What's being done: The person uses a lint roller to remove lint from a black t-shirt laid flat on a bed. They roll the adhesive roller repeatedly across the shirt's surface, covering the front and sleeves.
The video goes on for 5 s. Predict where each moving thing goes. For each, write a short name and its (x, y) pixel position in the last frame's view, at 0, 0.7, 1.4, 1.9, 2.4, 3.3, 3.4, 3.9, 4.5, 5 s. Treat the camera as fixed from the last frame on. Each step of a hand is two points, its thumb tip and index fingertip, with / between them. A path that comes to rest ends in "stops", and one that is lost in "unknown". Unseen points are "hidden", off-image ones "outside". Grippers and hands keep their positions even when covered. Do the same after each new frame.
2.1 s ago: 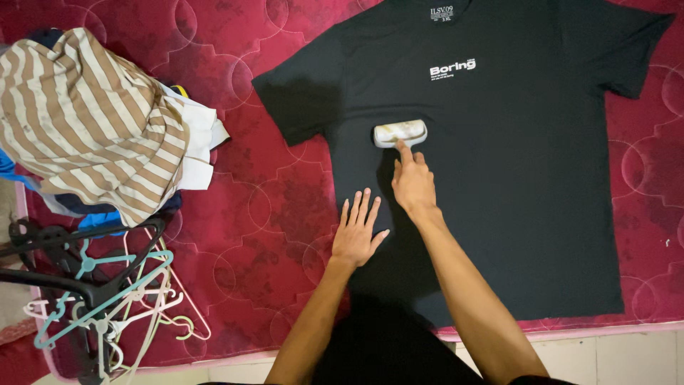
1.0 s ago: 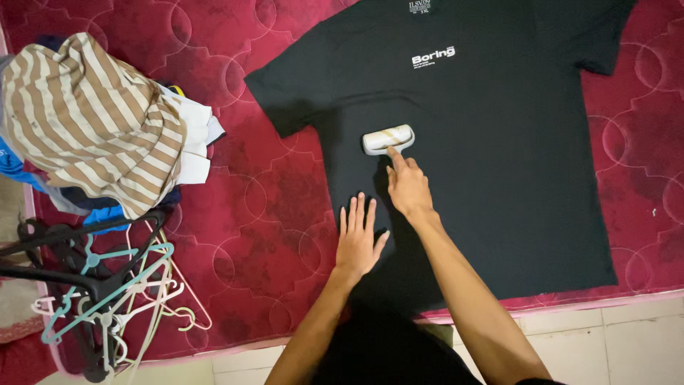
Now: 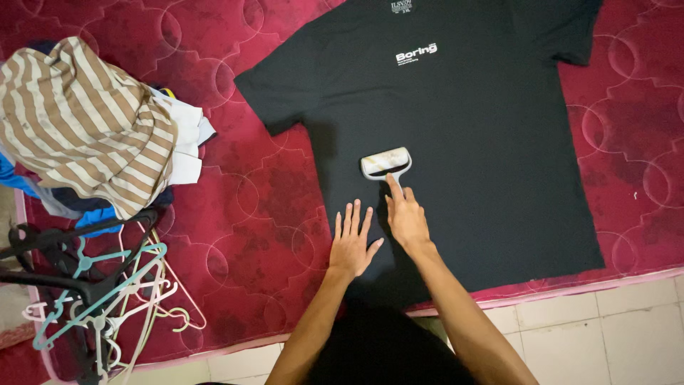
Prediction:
white lint roller: (386, 165) (395, 192) (387, 173) (397, 202) (401, 225) (398, 207) (399, 212) (410, 244) (404, 236) (412, 260)
left hand: (382, 240)/(369, 207) (380, 240)/(368, 207) (384, 255)/(372, 222) (381, 275)/(370, 235) (377, 285)/(365, 243) (372, 289)/(366, 254) (372, 290)/(366, 255) (372, 293)/(366, 258) stops
right hand: (389, 198)/(390, 173) (398, 225)/(400, 201) (390, 206)/(391, 183) (400, 237)/(402, 213) (404, 260)/(406, 236) (401, 240)/(403, 218) (403, 246)/(405, 223) (413, 280)/(416, 257) (406, 267)/(407, 246) (417, 295)/(419, 272)

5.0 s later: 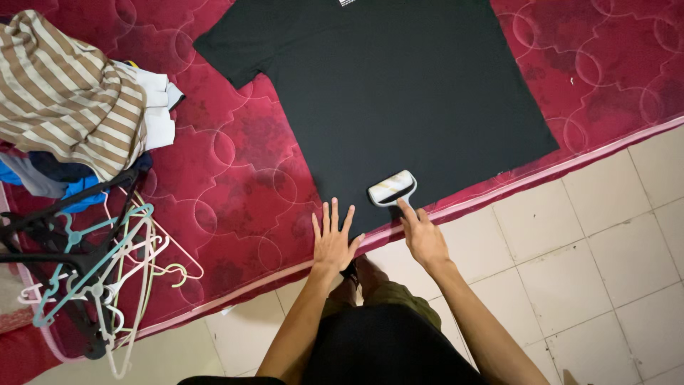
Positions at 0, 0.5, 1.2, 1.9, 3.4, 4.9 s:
white lint roller: (392, 189) (404, 205) (410, 218) (402, 147) (423, 183) (403, 143)
left hand: (363, 235)/(351, 205) (364, 237)/(350, 207) (365, 237)/(347, 209) (380, 192)/(360, 165) (380, 197)/(363, 169) (375, 194)/(362, 172)
right hand: (403, 221)/(401, 199) (415, 239)/(413, 215) (418, 245)/(417, 226) (411, 174)/(409, 155) (434, 214)/(431, 191) (412, 167)/(409, 147)

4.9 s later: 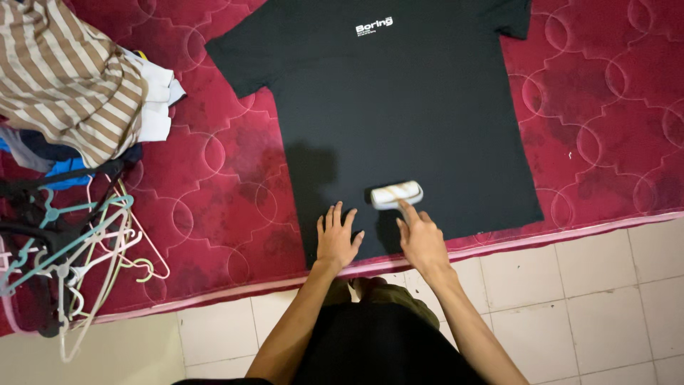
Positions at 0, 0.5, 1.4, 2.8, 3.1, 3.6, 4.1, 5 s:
white lint roller: (397, 195) (381, 154) (393, 182) (394, 166) (376, 137) (382, 159) (392, 186) (417, 249)
left hand: (362, 234)/(353, 209) (359, 231)/(353, 209) (363, 218)/(353, 184) stops
right hand: (401, 221)/(402, 199) (383, 180)/(386, 161) (398, 214)/(400, 193) (396, 193)/(399, 174) (378, 166)/(381, 148) (385, 189)/(386, 169) (396, 219)/(398, 197) (424, 284)/(426, 261)

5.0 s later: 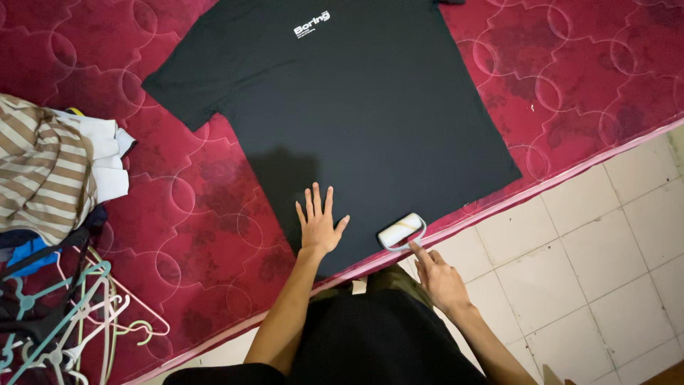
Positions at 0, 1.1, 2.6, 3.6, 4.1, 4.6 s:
white lint roller: (402, 232) (360, 155) (341, 150) (362, 163) (340, 107) (347, 122)
left hand: (347, 218)/(328, 188) (344, 218)/(328, 189) (322, 188)/(305, 167) (324, 195)/(306, 169) stops
right hand: (417, 264)/(413, 242) (373, 183)/(369, 161) (355, 181)/(351, 159) (377, 190)/(372, 170) (351, 135)/(349, 116) (359, 151)/(357, 131)

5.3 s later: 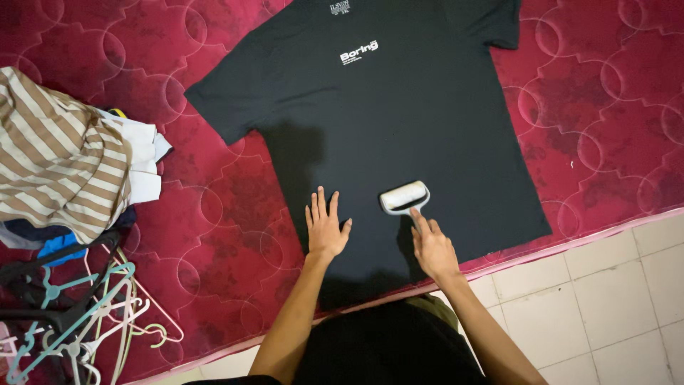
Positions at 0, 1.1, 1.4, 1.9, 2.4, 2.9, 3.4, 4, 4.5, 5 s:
white lint roller: (404, 198) (382, 176) (359, 146) (337, 110) (340, 113) (354, 146) (369, 171) (382, 190) (371, 164) (360, 131)
left hand: (349, 220)/(334, 192) (349, 221)/(334, 194) (348, 219)/(335, 195) (344, 198)/(330, 177) (347, 200)/(331, 176) (346, 200)/(330, 176) (346, 200)/(330, 176) (363, 216)/(329, 174) (362, 217)/(335, 175) (364, 217)/(337, 176)
right hand: (414, 232)/(414, 208) (394, 206)/(392, 184) (369, 174)/(367, 153) (344, 141)/(345, 119) (345, 145)/(346, 123) (361, 180)/(363, 156) (377, 206)/(379, 182) (392, 224)/(392, 200) (376, 195)/(378, 173) (364, 163)/(366, 140)

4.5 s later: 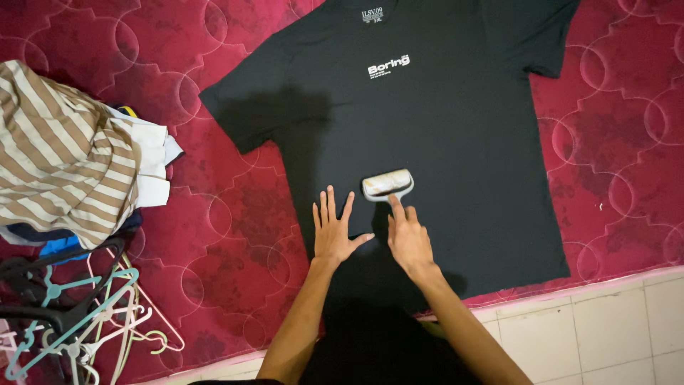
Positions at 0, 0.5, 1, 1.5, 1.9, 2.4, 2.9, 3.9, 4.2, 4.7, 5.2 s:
white lint roller: (388, 185) (380, 150) (373, 120) (397, 165) (423, 209) (422, 199) (412, 153) (404, 99) (411, 107) (411, 125) (423, 144)
left hand: (372, 236)/(349, 191) (374, 236)/(351, 192) (374, 237)/(351, 192) (371, 237)/(347, 193) (377, 228)/(352, 191) (396, 231)/(377, 188) (396, 232)/(375, 189) (397, 231)/(376, 188) (397, 231)/(376, 188) (415, 217)/(398, 176) (414, 221)/(399, 177)
right hand: (390, 218)/(394, 195) (381, 183)/(385, 160) (374, 151)/(377, 127) (400, 201)/(403, 178) (424, 247)/(429, 223) (423, 234)/(427, 211) (413, 187)/(417, 164) (405, 132)/(409, 108) (414, 141)/(415, 118) (414, 162)/(416, 139) (426, 182)/(429, 159)

